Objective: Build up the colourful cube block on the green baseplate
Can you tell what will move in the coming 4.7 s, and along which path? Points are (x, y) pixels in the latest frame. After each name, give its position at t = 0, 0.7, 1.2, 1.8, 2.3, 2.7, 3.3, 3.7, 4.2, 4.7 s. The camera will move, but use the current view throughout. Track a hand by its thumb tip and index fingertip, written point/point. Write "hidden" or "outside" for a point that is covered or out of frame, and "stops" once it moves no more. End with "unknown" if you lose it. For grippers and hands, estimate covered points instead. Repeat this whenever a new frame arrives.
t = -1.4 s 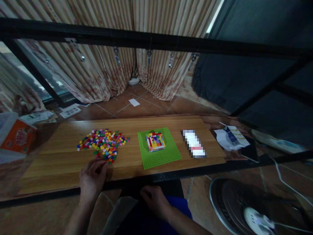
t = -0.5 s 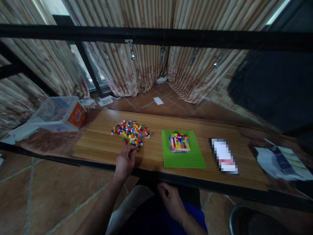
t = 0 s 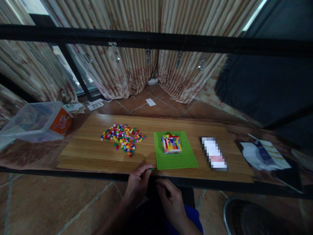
small green brick: (152, 169) (163, 158) (171, 151) (167, 137) (167, 138) (169, 136) (169, 135) hidden hidden hidden
left hand: (150, 169)/(154, 168) (163, 172)/(168, 169) (159, 159)/(161, 154) (152, 154)/(155, 154) (152, 154)/(155, 154) (151, 154)/(154, 153) (152, 150)/(155, 149) (163, 138)/(167, 138) (166, 137)/(169, 137) (166, 137)/(168, 133)
right hand: (159, 186)/(154, 184) (166, 171)/(164, 171) (173, 153)/(170, 150) (169, 138)/(167, 137) (170, 136)/(169, 137) (171, 135)/(170, 135) (170, 135)/(169, 136) (183, 134)/(181, 134) (184, 138)/(181, 139) (183, 139)/(180, 140)

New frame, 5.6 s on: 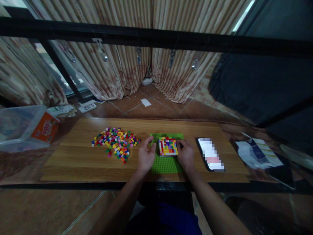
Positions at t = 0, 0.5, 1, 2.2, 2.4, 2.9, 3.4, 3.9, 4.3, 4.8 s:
left hand: (154, 144)/(154, 138) (132, 147)/(136, 144) (136, 147)/(138, 146) (161, 140)/(164, 138) (161, 140)/(162, 134) (162, 141)/(163, 135) (162, 141)/(163, 135) (140, 143)/(143, 138) (135, 144)/(138, 141) (138, 143)/(140, 143)

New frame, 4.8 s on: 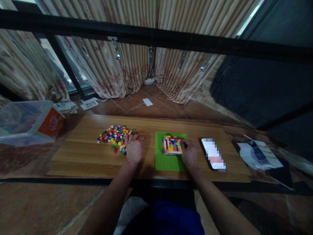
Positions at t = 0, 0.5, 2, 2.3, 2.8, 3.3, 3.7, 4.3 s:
left hand: (142, 141)/(144, 141) (143, 141)/(144, 142) (166, 138)/(165, 131) (168, 137)/(165, 131) (171, 137)/(168, 136) (171, 137)/(168, 136) (168, 135)/(167, 135) (155, 136)/(157, 134)

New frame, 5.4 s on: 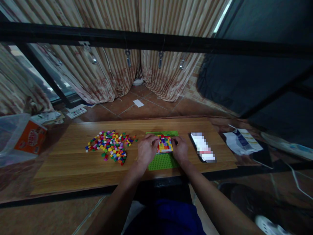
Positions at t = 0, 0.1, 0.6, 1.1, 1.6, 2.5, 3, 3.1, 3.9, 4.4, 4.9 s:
small orange brick: hidden hidden (134, 136) (134, 136) (134, 136) (134, 136) (134, 136) (134, 136) (141, 138) (145, 139) (156, 140)
left hand: (158, 140)/(160, 141) (159, 140)/(161, 140) (159, 139)/(159, 135) (160, 140)/(161, 134) (160, 140)/(161, 134) (160, 137)/(161, 134) (160, 137)/(161, 134) (160, 137)/(161, 134) (135, 137)/(135, 136) (147, 139)/(150, 138) (155, 140)/(161, 140)

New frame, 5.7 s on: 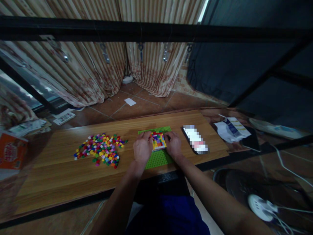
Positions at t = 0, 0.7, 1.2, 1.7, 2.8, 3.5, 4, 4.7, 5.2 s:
left hand: (151, 138)/(152, 134) (148, 137)/(147, 131) (151, 137)/(151, 131) (151, 136)/(152, 132) (122, 146)/(125, 146) (150, 139)/(155, 138) (152, 139)/(155, 132) (149, 137)/(149, 130) (152, 136)/(150, 131)

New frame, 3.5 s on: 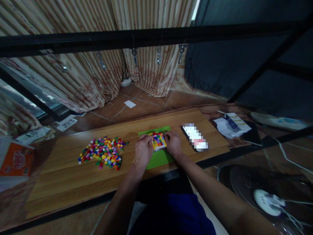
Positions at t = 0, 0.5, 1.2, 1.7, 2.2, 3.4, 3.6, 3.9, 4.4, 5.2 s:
small dark green brick: (128, 143) (128, 143) (128, 143) (128, 143) (128, 143) (135, 143) (136, 143) (149, 140) (151, 138) (149, 137)
left hand: (150, 139)/(155, 138) (152, 139)/(155, 133) (149, 138)/(148, 131) (152, 136)/(150, 132) (152, 136)/(152, 132) (128, 144)/(131, 145) (136, 144)/(140, 143) (148, 141)/(151, 141) (151, 140)/(153, 139) (153, 139)/(151, 133)

